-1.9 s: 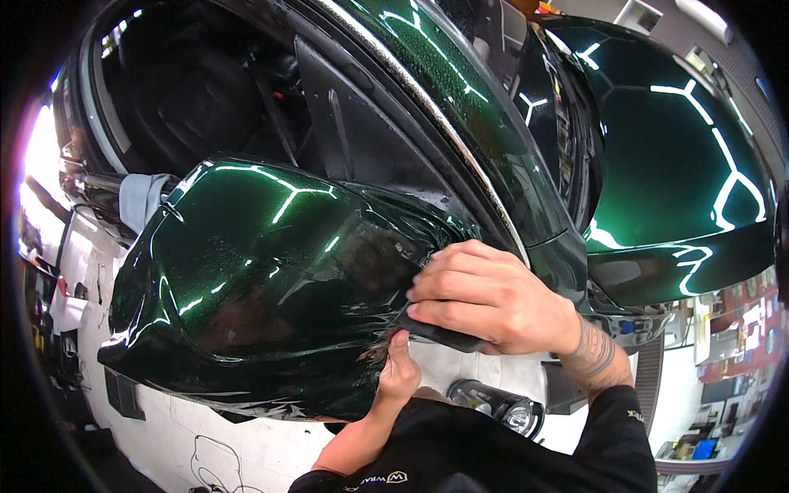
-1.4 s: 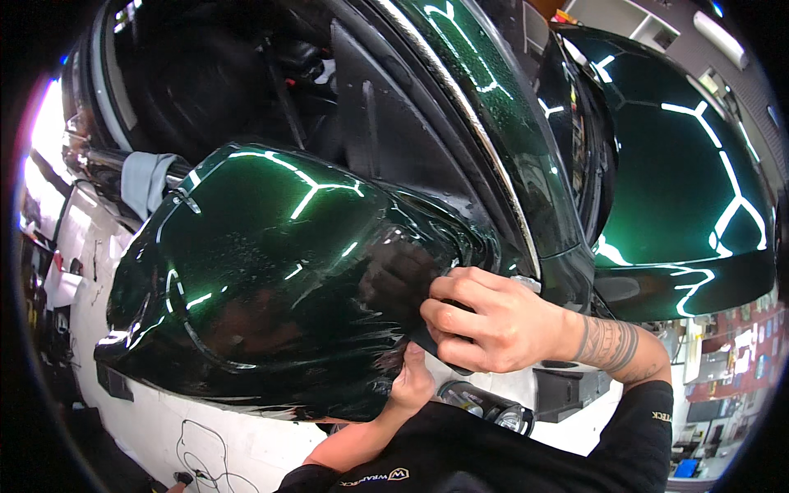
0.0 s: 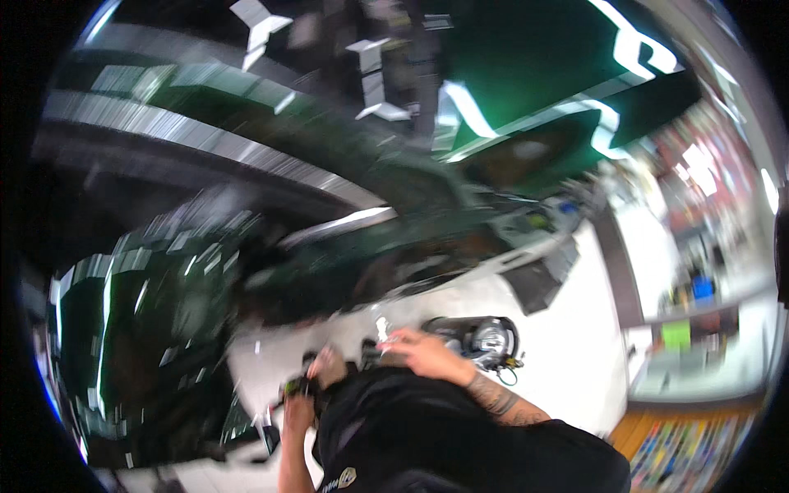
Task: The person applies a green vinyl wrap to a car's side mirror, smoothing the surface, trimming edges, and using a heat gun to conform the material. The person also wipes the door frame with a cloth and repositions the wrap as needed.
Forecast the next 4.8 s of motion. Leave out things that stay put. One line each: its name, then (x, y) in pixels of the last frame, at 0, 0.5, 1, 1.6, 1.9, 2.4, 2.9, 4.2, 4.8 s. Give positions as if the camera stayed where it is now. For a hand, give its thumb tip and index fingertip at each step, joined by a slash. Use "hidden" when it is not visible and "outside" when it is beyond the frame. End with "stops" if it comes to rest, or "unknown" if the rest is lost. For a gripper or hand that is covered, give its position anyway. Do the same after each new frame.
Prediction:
black squeegee: (394, 359) (402, 352) (392, 351) (397, 361) (405, 355) (419, 344) (369, 351) (354, 391) (356, 384)
left hand: (310, 400)/(309, 400) (349, 332)/(346, 330) (337, 332)/(334, 331) (330, 383)/(324, 376) (350, 375)/(343, 370) (334, 424)/(326, 417) (365, 348)/(355, 348) (337, 435)/(341, 431) (124, 423)/(120, 406)
right hand: (406, 359)/(381, 345) (413, 356)/(403, 344) (395, 364)/(383, 354) (409, 362)/(397, 355) (425, 343)/(414, 338) (421, 342)/(409, 337) (368, 358)/(363, 346) (363, 392)/(362, 392) (364, 394)/(369, 385)

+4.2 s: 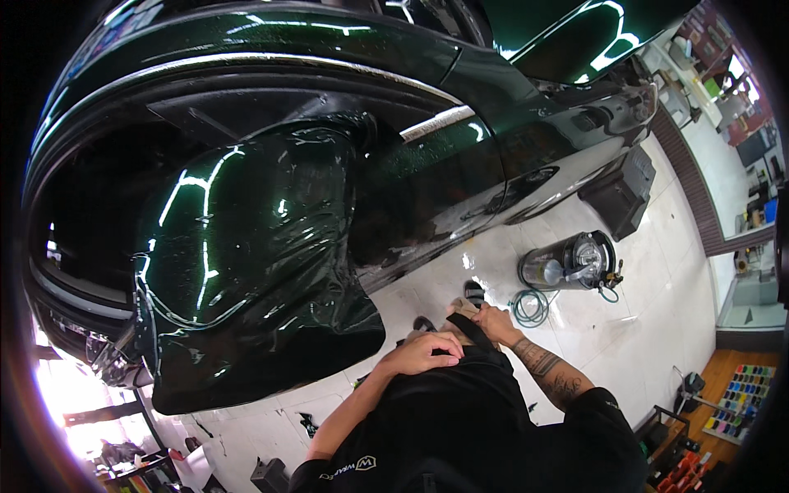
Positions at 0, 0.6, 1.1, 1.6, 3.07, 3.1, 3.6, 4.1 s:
black squeegee: (465, 327) (465, 321) (400, 204) (372, 249) (352, 233) (352, 235) (381, 183) (360, 195)
green vinyl wrap sheet: (253, 277) (253, 277) (272, 274) (263, 267) (268, 259) (267, 260) (256, 243) (293, 308)
left hand: (455, 363)/(458, 359) (221, 397)/(217, 381) (274, 231)/(301, 175) (318, 249)/(325, 197) (320, 150)/(345, 119) (312, 151)/(337, 120) (460, 315)/(458, 293) (338, 240)/(332, 239)
right hand: (474, 326)/(473, 328) (475, 329)/(478, 321) (398, 219)/(371, 167) (379, 267)/(342, 197) (352, 231)/(341, 216) (351, 236)/(341, 222) (384, 189)/(371, 174) (363, 190)/(357, 181)

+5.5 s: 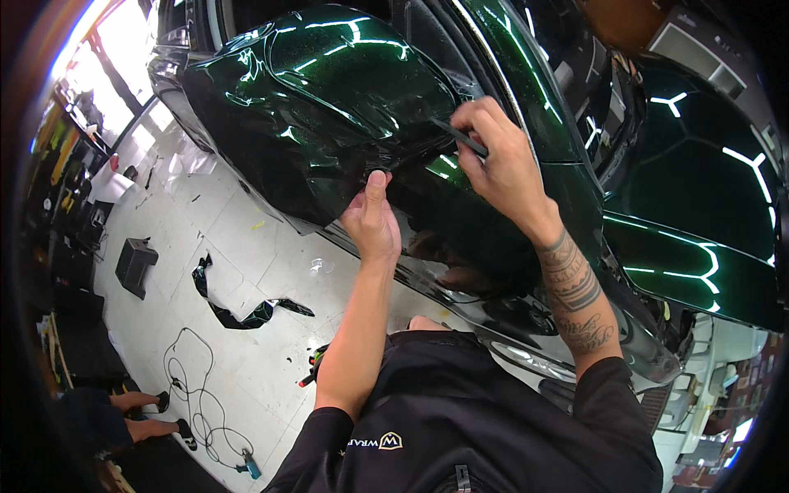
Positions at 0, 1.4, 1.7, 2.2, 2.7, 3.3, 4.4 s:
black squeegee: (461, 137) (402, 186) (392, 197) (440, 154) (438, 163) (415, 171) (459, 138)
green vinyl wrap sheet: (314, 117) (324, 117) (326, 114) (329, 102) (329, 110) stops
left hand: (372, 173)/(371, 162) (358, 184)/(368, 170) (358, 185)/(375, 174) (397, 185)/(408, 186) (397, 192)/(411, 188) (356, 223)/(361, 205) (432, 89)/(432, 71)
right hand: (462, 154)/(457, 128) (417, 190)/(395, 161) (385, 208)/(385, 174) (452, 140)/(441, 146) (447, 148)/(441, 154) (426, 162)/(419, 156) (454, 135)/(462, 130)

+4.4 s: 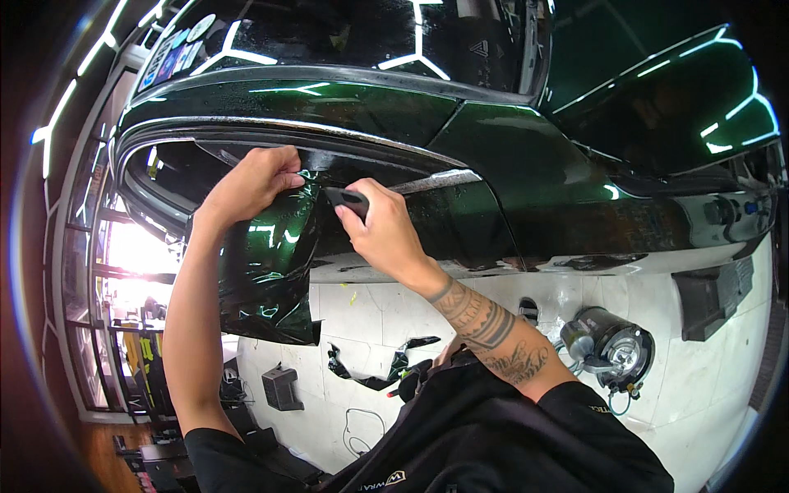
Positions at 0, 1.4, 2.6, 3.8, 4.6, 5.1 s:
black squeegee: (349, 202) (357, 177) (359, 176) hidden (317, 272) (230, 434)
green vinyl wrap sheet: (271, 253) (273, 252) (280, 257) (274, 260) (293, 251) (285, 242)
left hand: (300, 184)/(286, 172) (287, 165)/(273, 185) (317, 179)/(309, 164) (288, 171)/(284, 162) (191, 327)/(202, 305) (171, 295)/(205, 277)
right hand: (342, 206)/(346, 193) (364, 186)/(338, 170) (358, 184)/(331, 147) (299, 201)/(299, 197) (333, 265)/(305, 261) (243, 453)/(229, 444)

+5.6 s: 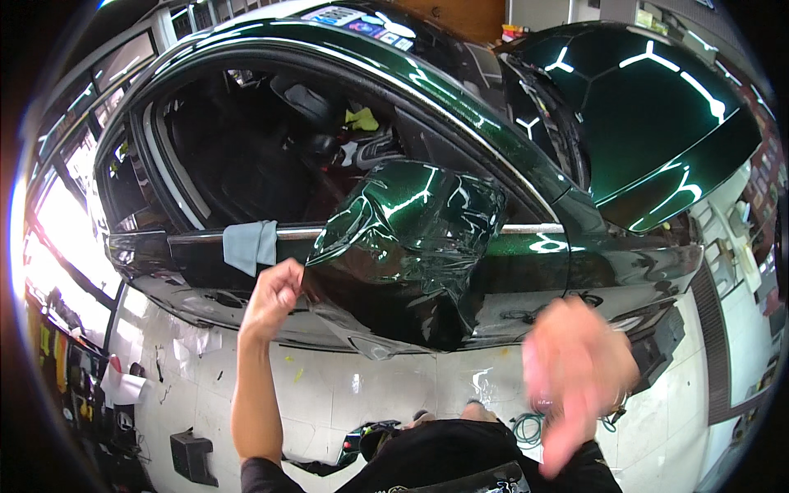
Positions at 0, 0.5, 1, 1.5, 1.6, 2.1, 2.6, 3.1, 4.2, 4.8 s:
green vinyl wrap sheet: (401, 253) (393, 268) (400, 268) (411, 260) (413, 261) (411, 255) (412, 258) (409, 254) (418, 261) (414, 273)
left hand: (287, 296)/(297, 291) (324, 342)/(315, 336) (330, 258)/(323, 269) (356, 211)/(348, 233) (348, 214)/(350, 224) (336, 217)/(336, 213) (388, 215)/(381, 223) (374, 229)/(377, 219) (389, 270)/(402, 264) (373, 266)/(380, 238)
right hand: (517, 412)/(516, 373) (467, 350)/(442, 338) (446, 316)/(428, 316) (458, 286)/(436, 283) (454, 297)/(435, 287) (443, 301)/(427, 289) (451, 272)/(435, 268) (442, 281)/(414, 275) (469, 282)/(443, 272) (461, 306)/(442, 304)

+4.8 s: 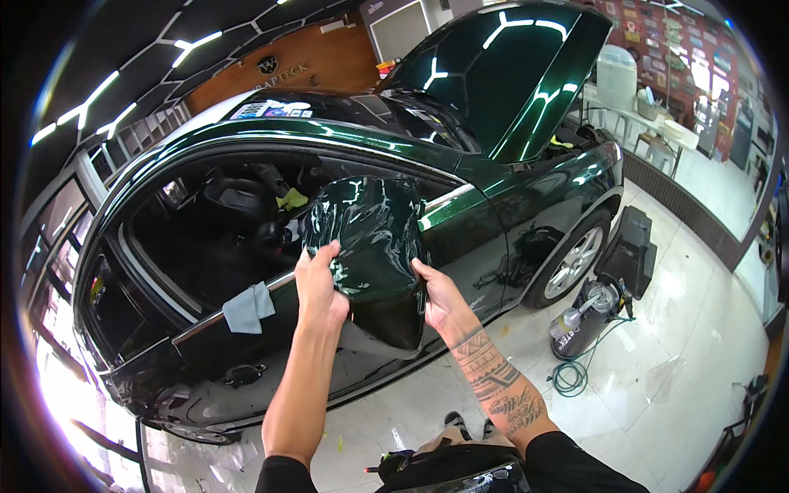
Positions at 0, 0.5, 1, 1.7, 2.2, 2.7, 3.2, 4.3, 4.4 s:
green vinyl wrap sheet: (370, 259) (384, 267) (386, 278) (434, 303) (447, 292) (447, 292) (447, 292) hidden hidden
green car door: (345, 333) (345, 333) (346, 355) (263, 371) (240, 374) (229, 369) (246, 375) (273, 428) (273, 430)
left hand: (336, 244)/(333, 228) (343, 228)/(345, 221) (356, 271)/(356, 254) (412, 282)/(400, 270) (288, 372)/(294, 360) (242, 330)/(246, 332) (260, 274)/(264, 272) (274, 465)/(290, 468) (279, 464)/(291, 467)
right hand: (412, 261)/(398, 266) (423, 258)/(401, 265) (428, 289)/(414, 294) (396, 334)/(425, 289) (296, 420)/(295, 388) (264, 324)/(272, 316) (271, 314)/(284, 312) (303, 296)/(315, 291) (305, 305)/(316, 299)

